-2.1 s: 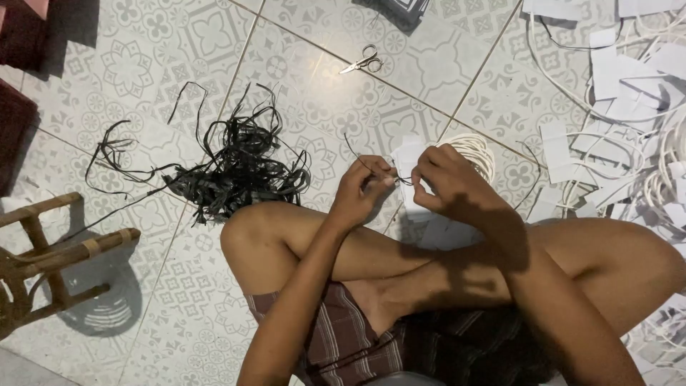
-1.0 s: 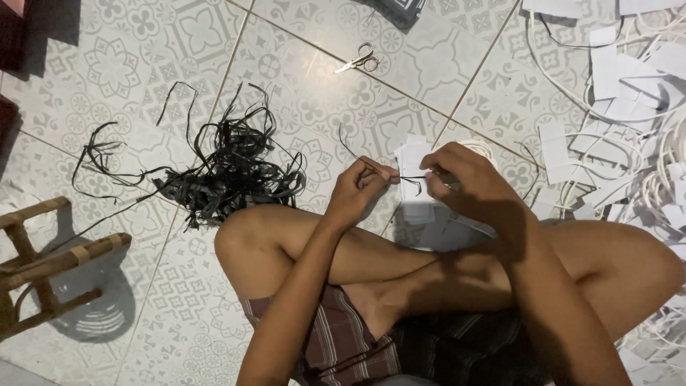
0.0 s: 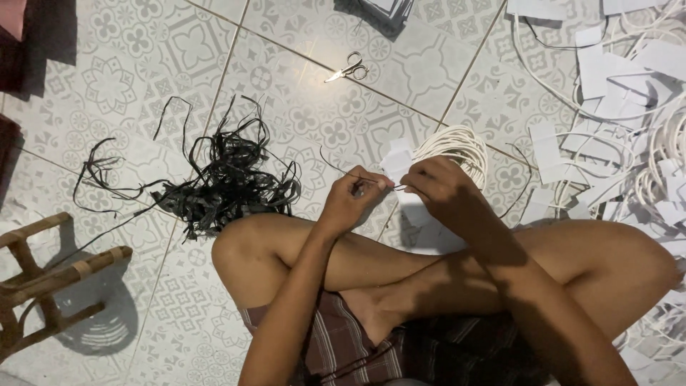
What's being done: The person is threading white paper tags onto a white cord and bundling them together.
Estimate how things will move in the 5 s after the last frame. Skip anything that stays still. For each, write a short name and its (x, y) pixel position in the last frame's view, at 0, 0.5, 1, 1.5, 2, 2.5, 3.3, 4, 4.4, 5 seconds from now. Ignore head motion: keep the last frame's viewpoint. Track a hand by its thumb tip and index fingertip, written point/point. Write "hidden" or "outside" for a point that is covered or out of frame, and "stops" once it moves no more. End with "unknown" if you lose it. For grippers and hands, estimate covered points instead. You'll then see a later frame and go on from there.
small metal scissors: (347, 71) (347, 71) (347, 71) (347, 71) (347, 71) (342, 66) (393, 77) (385, 229) (378, 243) (375, 232)
thin black tie string: (394, 188) (398, 190) (398, 189) (398, 192) (372, 176) (410, 184) (397, 188) (384, 176) (381, 189) (372, 183)
left hand: (387, 186)/(382, 189) (386, 189)/(383, 189) (390, 191)/(387, 190) (393, 191)/(391, 188) (341, 163)/(296, 151) (402, 206)/(399, 193) (391, 190)/(390, 185) (374, 187)/(373, 182) (372, 205)/(372, 197) (363, 197)/(361, 195)
right hand: (403, 183)/(410, 185) (418, 183)/(435, 189) (425, 176)/(436, 187) (415, 178)/(434, 189) (428, 152)/(432, 151) (355, 67)/(355, 59) (407, 80)/(408, 69) (388, 238)/(382, 211) (384, 255)/(376, 222) (371, 230)/(374, 208)

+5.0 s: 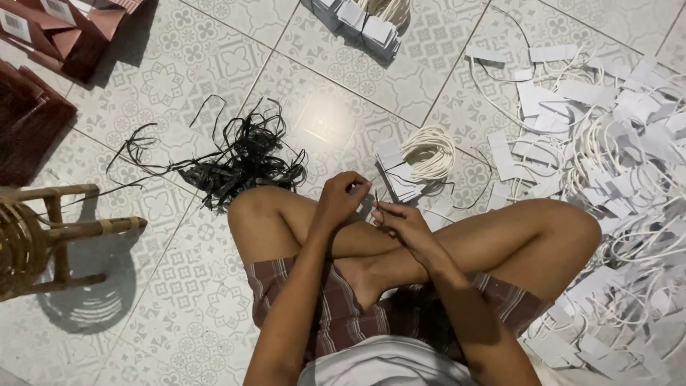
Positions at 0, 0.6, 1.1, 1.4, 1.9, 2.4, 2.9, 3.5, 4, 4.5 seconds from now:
small metal scissors: (378, 210) (376, 199) (383, 195) (399, 203) (404, 190) (396, 175) (412, 203) (442, 197) (443, 194) hidden
left hand: (368, 185)/(366, 186) (371, 185)/(368, 187) (370, 183)/(368, 183) (363, 180)/(366, 159) (388, 176)/(382, 154) (392, 176)/(384, 155) (383, 169)/(379, 154) (398, 212)/(409, 163) (393, 182)/(375, 143) (387, 199)/(403, 163)
right hand: (373, 216)/(375, 204) (377, 195)/(375, 189) (378, 201)/(383, 192) (397, 213)/(398, 193) (398, 199)/(403, 180) (397, 191)/(401, 175) (414, 218)/(410, 195) (458, 210)/(452, 205) (451, 196)/(448, 190) (443, 163)/(461, 138)

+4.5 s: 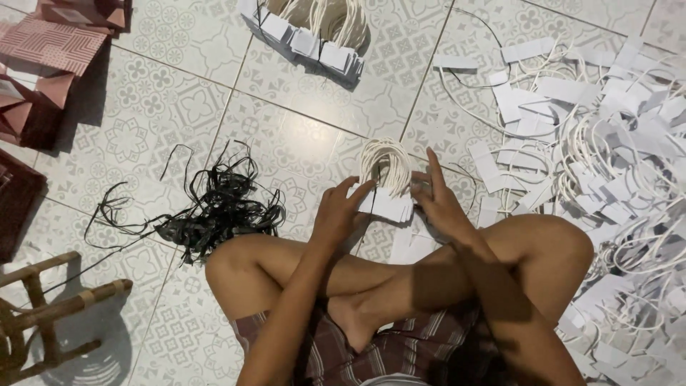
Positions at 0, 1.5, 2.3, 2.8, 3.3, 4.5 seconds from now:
tied bundle of white cord handles with tags: (385, 184) (367, 175) (372, 63) (381, 52) (358, 30) (307, 9)
tied bundle of white cord handles with tags: (332, 41) (332, 41) (332, 41) (323, 35) (255, 98) (214, 40)
left hand: (364, 221)/(374, 184) (372, 198)/(337, 197) (320, 65)/(308, 75) (325, 45)/(298, 66) (257, 113)/(238, 127) (548, 232)/(547, 224)
right hand: (412, 184)/(429, 153) (378, 213)/(400, 174) (389, 88)/(407, 87) (404, 82)/(420, 84) (381, 59)/(394, 57) (566, 240)/(571, 230)

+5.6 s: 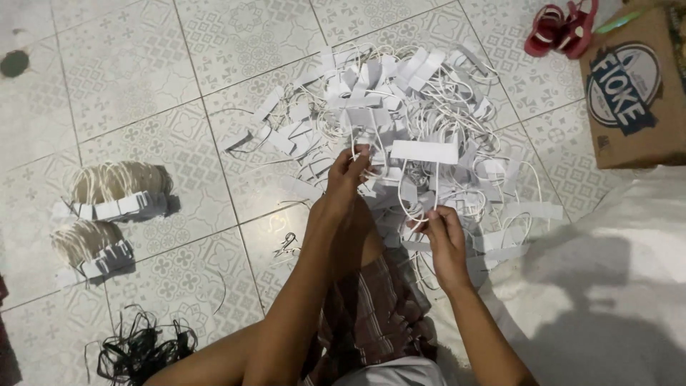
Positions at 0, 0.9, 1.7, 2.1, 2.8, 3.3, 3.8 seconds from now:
small bunch of white cord handles with tags: (423, 172) (360, 191) (188, 232) (223, 252) (247, 279) (256, 253) (253, 251)
white cord handle with paper tag: (364, 129) (133, 283) (190, 262) hidden hidden hidden hidden
left hand: (368, 151)/(367, 149) (142, 297)/(163, 295) (172, 246)/(188, 242) (208, 254)/(219, 237) (231, 260)/(239, 257) (244, 258)/(247, 241) (250, 262)/(243, 248)
right hand: (435, 211)/(427, 214) (392, 210)/(395, 188) (187, 225)/(187, 216) (209, 244)/(210, 236) (237, 259)/(245, 267) (238, 222)/(249, 231) (235, 223)/(246, 228)

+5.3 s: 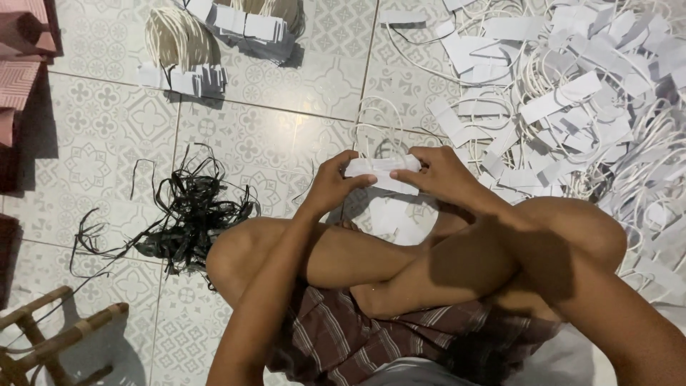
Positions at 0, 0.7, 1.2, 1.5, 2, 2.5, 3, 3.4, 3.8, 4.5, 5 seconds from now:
small bunch of white cord handles with tags: (383, 163) (380, 164) (380, 162) (382, 159) (380, 163) (371, 168) (373, 178) (376, 186) (386, 197) (384, 204) (381, 195)
left hand: (373, 181)/(365, 165) (371, 174)/(361, 159) (375, 176)/(367, 165) (372, 176)/(366, 156) (367, 169)/(359, 139) (362, 168)/(358, 131) (381, 176)/(383, 165) (379, 176)/(379, 172) (395, 201)/(402, 196) (367, 192)/(394, 196) (369, 172)/(387, 182)
right hand: (399, 174)/(414, 177) (400, 173)/(414, 169) (395, 183)/(397, 165) (397, 176)/(406, 135) (393, 190)/(409, 183) (381, 195)/(398, 209) (388, 191)/(395, 143) (413, 169)/(405, 167) (401, 166)/(428, 174) (415, 180)/(421, 183) (409, 178)/(407, 166)

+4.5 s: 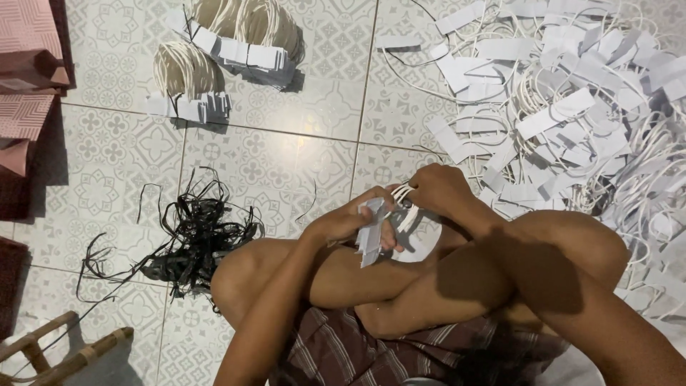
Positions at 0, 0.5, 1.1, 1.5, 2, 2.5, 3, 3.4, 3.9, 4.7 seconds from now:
small bunch of white cord handles with tags: (382, 217) (379, 208) (376, 200) (385, 203) (382, 198) (381, 193) (345, 182) (340, 175) (332, 171) (359, 181)
white cord handle with paper tag: (450, 139) (450, 139) (450, 139) (450, 139) (450, 139) (450, 139) (450, 139) (455, 148) (426, 135) hidden
left hand: (362, 206)/(390, 209) (365, 186)/(385, 195) (365, 181)/(380, 187) (386, 202)/(394, 195) (382, 190)/(373, 212) (384, 187)/(373, 212) (309, 143)/(319, 173) (289, 141)/(323, 158) (325, 143)/(330, 157) (358, 162)/(358, 158)
right hand: (413, 192)/(420, 195) (407, 191)/(405, 179) (406, 201)/(404, 189) (399, 176)/(405, 173) (403, 184)/(413, 186) (400, 173)/(416, 183) (444, 160)/(449, 133) (451, 167)/(453, 159) (438, 144)/(440, 145) (389, 171)/(388, 154)

